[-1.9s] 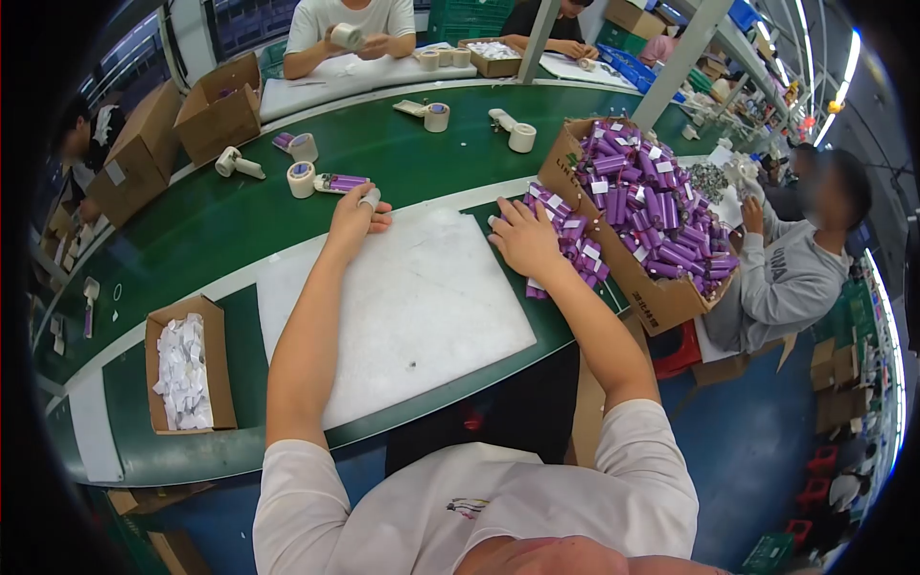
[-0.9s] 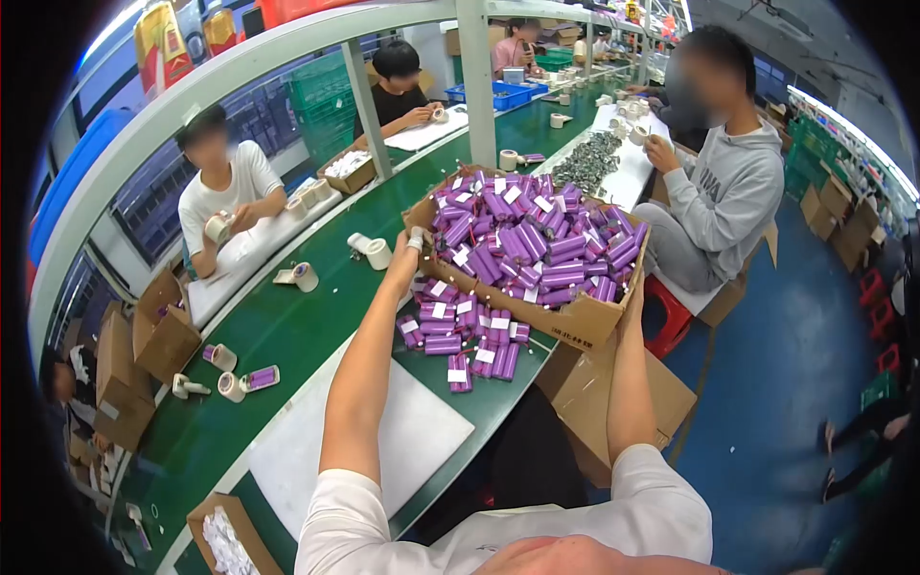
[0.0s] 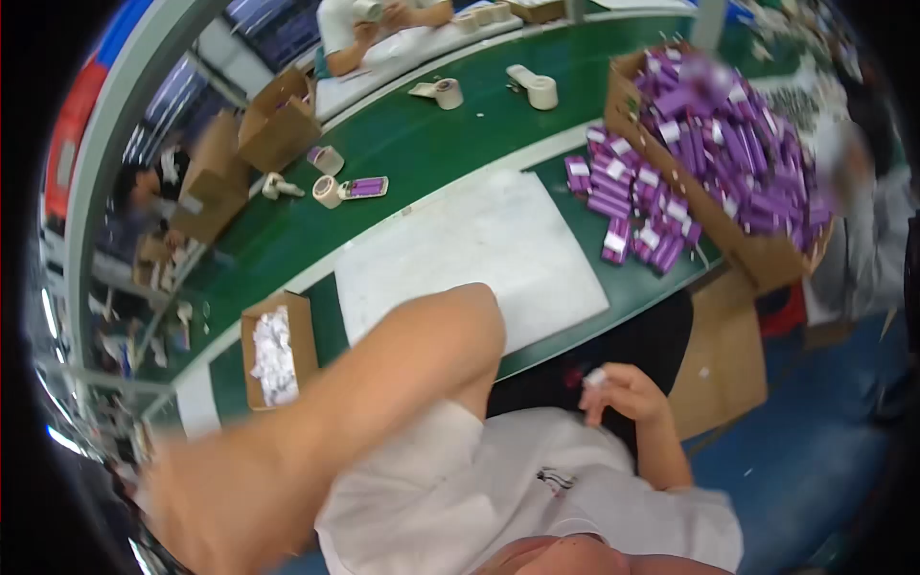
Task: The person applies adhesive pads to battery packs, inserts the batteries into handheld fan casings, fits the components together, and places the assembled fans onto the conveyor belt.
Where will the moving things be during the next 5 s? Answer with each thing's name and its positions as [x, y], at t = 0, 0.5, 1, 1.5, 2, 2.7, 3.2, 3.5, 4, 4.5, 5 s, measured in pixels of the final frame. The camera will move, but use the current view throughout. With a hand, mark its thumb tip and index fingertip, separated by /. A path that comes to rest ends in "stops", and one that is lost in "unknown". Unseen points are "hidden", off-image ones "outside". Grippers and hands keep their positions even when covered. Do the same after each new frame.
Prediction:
cream handheld fan casing: [536, 88] [536, 88] [536, 88] [536, 88] [536, 88] [476, 103] [468, 108] [494, 171] [553, 221] [613, 245] [567, 270]
left hand: [89, 317]/[78, 414] outside [545, 248]/[591, 276] [599, 266]/[609, 266] [591, 225]/[598, 232] [482, 119]/[482, 95] [472, 120]/[460, 92] [440, 171]/[475, 99] [497, 141]/[543, 139] [581, 264]/[606, 266] [544, 277]/[580, 272]
right hand: [613, 386]/[591, 378] [481, 445]/[481, 439] [534, 355]/[540, 344] [519, 362]/[530, 356] [522, 374]/[538, 369] [525, 378]/[527, 377] [527, 375]/[531, 374] [562, 386]/[560, 358] [519, 216]/[546, 149] [646, 224]/[658, 181] [587, 266]/[582, 251]

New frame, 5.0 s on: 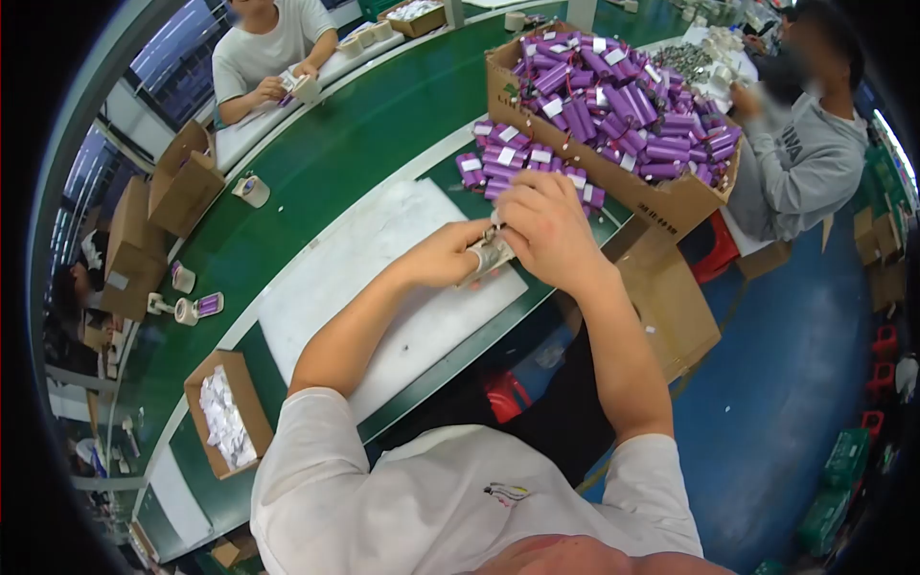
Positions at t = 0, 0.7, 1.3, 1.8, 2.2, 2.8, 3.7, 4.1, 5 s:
cream handheld fan casing: [492, 247] [479, 187] [482, 178] [459, 166] [449, 165] [468, 189] [437, 168] [442, 179] [447, 183]
purple battery pack: hidden hidden hidden hidden hidden hidden [538, 213] [453, 258] [458, 253]
left hand: [471, 257]/[505, 246] [459, 232]/[473, 184] [458, 218]/[475, 176] [449, 206]/[461, 172] [442, 200]/[455, 170] [444, 215]/[468, 187] [441, 178]/[451, 162] [446, 193]/[458, 188] [449, 200]/[459, 189]
right hand: [509, 230]/[501, 216] [481, 228]/[477, 218] [482, 209]/[489, 197] [462, 190]/[467, 178] [454, 187]/[460, 175] [462, 204]/[468, 187] [537, 183]/[539, 182] [448, 213]/[458, 219] [460, 206]/[458, 210]

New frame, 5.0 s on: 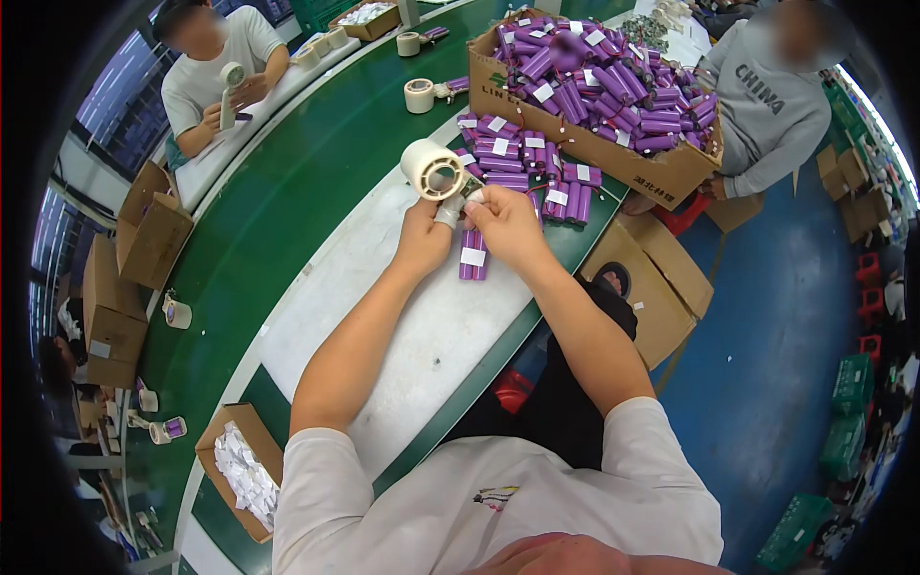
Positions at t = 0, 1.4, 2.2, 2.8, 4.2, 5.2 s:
cream handheld fan casing: [448, 183] [389, 175] [381, 173] [389, 175] [379, 162] [418, 180]
purple battery pack: [473, 254] [436, 221] [418, 229] [428, 231] [410, 221] [445, 216]
white adhesive backing square: hidden hidden hidden hidden [434, 252] [440, 310]
left hand: [454, 199]/[461, 187] [406, 182]/[405, 170] [398, 182]/[407, 168] [395, 183]/[404, 173] [377, 174]/[386, 166] [413, 217]/[420, 188]
right hand: [467, 205]/[465, 210] [446, 228]/[457, 213] [442, 237]/[452, 228] [444, 231]/[452, 221] [433, 262]/[431, 248] [449, 209]/[440, 190]

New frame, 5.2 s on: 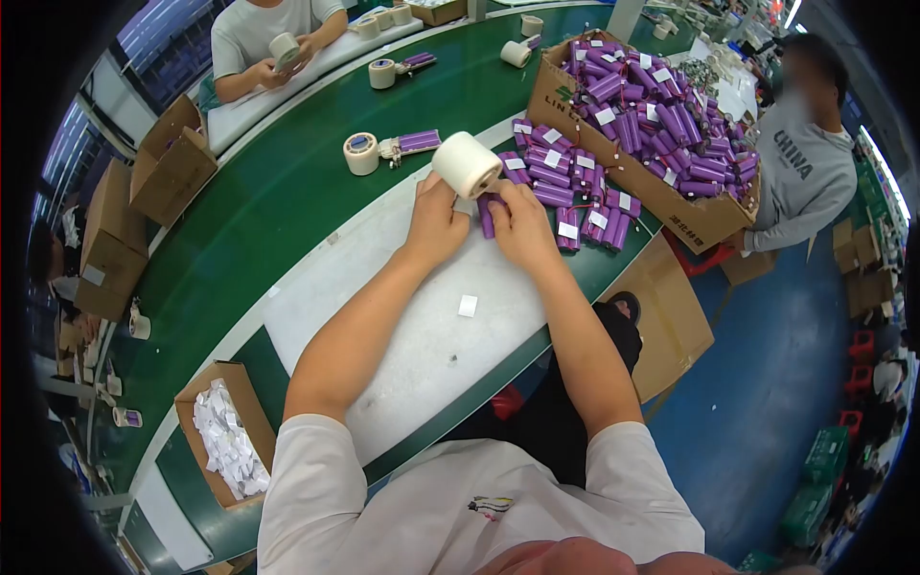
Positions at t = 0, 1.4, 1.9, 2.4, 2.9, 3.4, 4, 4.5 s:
cream handheld fan casing: [469, 172] [479, 162] [431, 122] [323, 105] stops
purple battery pack: [489, 214] [500, 208] [452, 145] [431, 94] stops
cream fan with purple battery: [388, 148] [388, 148] [388, 148] [319, 191] [327, 103] [250, 123] stops
cream fan with purple battery: [519, 52] [519, 52] [519, 52] [519, 52] [519, 52] [424, 50] [307, 38] [284, 119]
left hand: [459, 208]/[472, 182] [483, 188]/[485, 169] [413, 151]/[416, 148] [468, 176]/[482, 156] [466, 169]/[477, 156] [432, 159]/[440, 155] [417, 156]/[423, 150] [318, 129]/[326, 127]
right hand: [496, 208]/[491, 188] [501, 196]/[507, 187] [460, 153]/[455, 155] [359, 201]/[358, 168] [353, 116]/[367, 116] [445, 84]/[477, 73] [381, 80]/[375, 59] [315, 143]/[314, 115]

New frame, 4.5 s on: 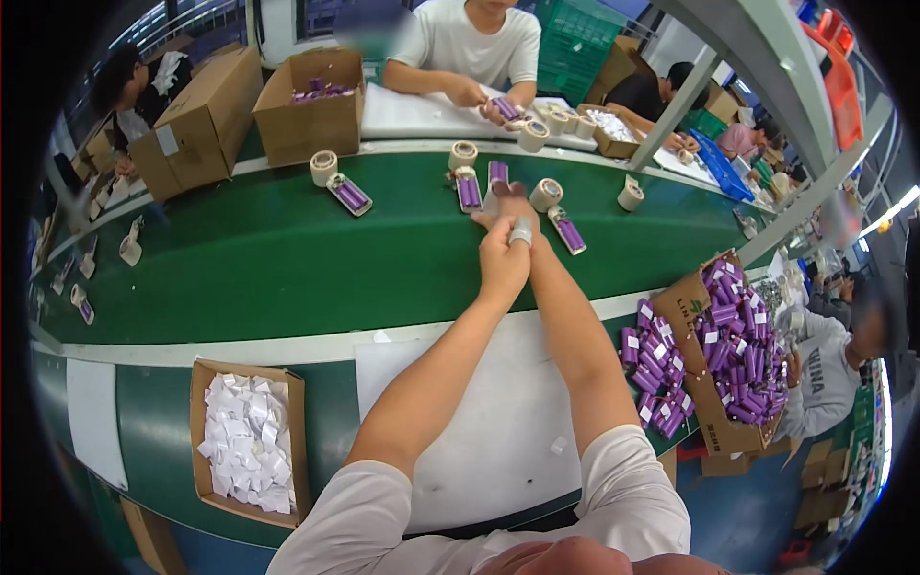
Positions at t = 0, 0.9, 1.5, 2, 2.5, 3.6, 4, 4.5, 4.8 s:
cream fan with purple battery: [497, 190] [531, 151] stops
cream handheld fan casing: [630, 194] [619, 187] [582, 200] [564, 283] [582, 360] [572, 294] [576, 296] [577, 302] [564, 290]
left hand: [523, 225]/[529, 228] [551, 263]/[556, 265] [582, 311]/[580, 308] [564, 258]/[595, 291] [621, 401]/[629, 399] [587, 346]/[604, 316] [590, 349]/[609, 319] [608, 341]/[617, 331] [607, 321]/[612, 319]
right hand: [482, 215]/[495, 186] [592, 194]/[614, 185] [584, 211]/[595, 194] [640, 340]/[639, 332] [652, 402]/[656, 371] [613, 353]/[621, 344] [615, 350]/[625, 342] [612, 348]/[625, 343] [655, 343]/[661, 340]

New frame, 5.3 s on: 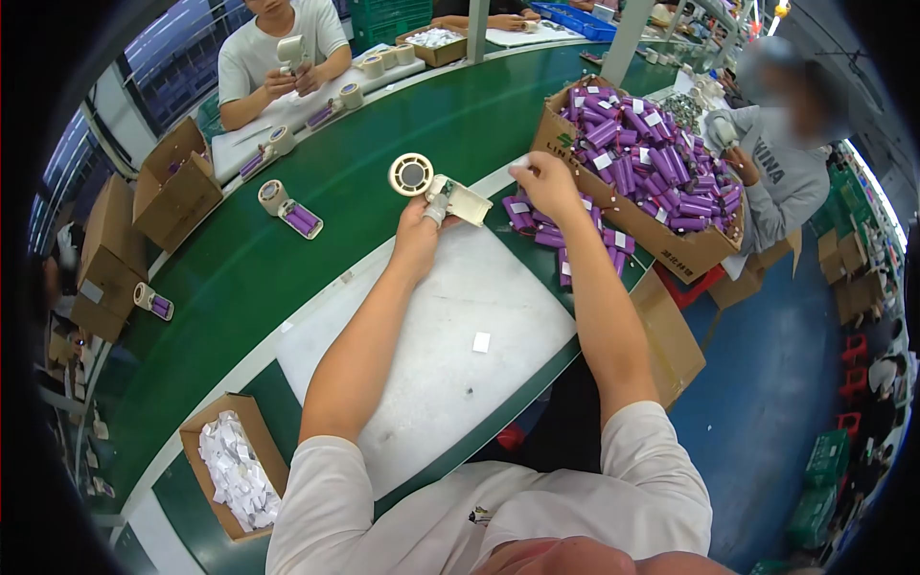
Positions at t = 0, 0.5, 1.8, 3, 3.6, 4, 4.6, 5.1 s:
cream handheld fan casing: [437, 190] [450, 197] [468, 205] [453, 200] stops
purple battery pack: hidden [494, 268] [497, 268] [469, 262] stops
left hand: [440, 193]/[452, 185] [460, 207]/[470, 203] [465, 233]/[478, 210] [458, 214]/[466, 204] [454, 208]/[468, 209] [456, 216]/[466, 207] [449, 205]/[460, 204] [458, 206]/[465, 201]
right hand: [513, 173]/[519, 174] [470, 228]/[470, 229] [484, 228]/[483, 230] [472, 268]/[481, 262] [473, 264]/[479, 260] [473, 266]/[480, 263] [477, 260]/[483, 248] [469, 265]/[469, 244]

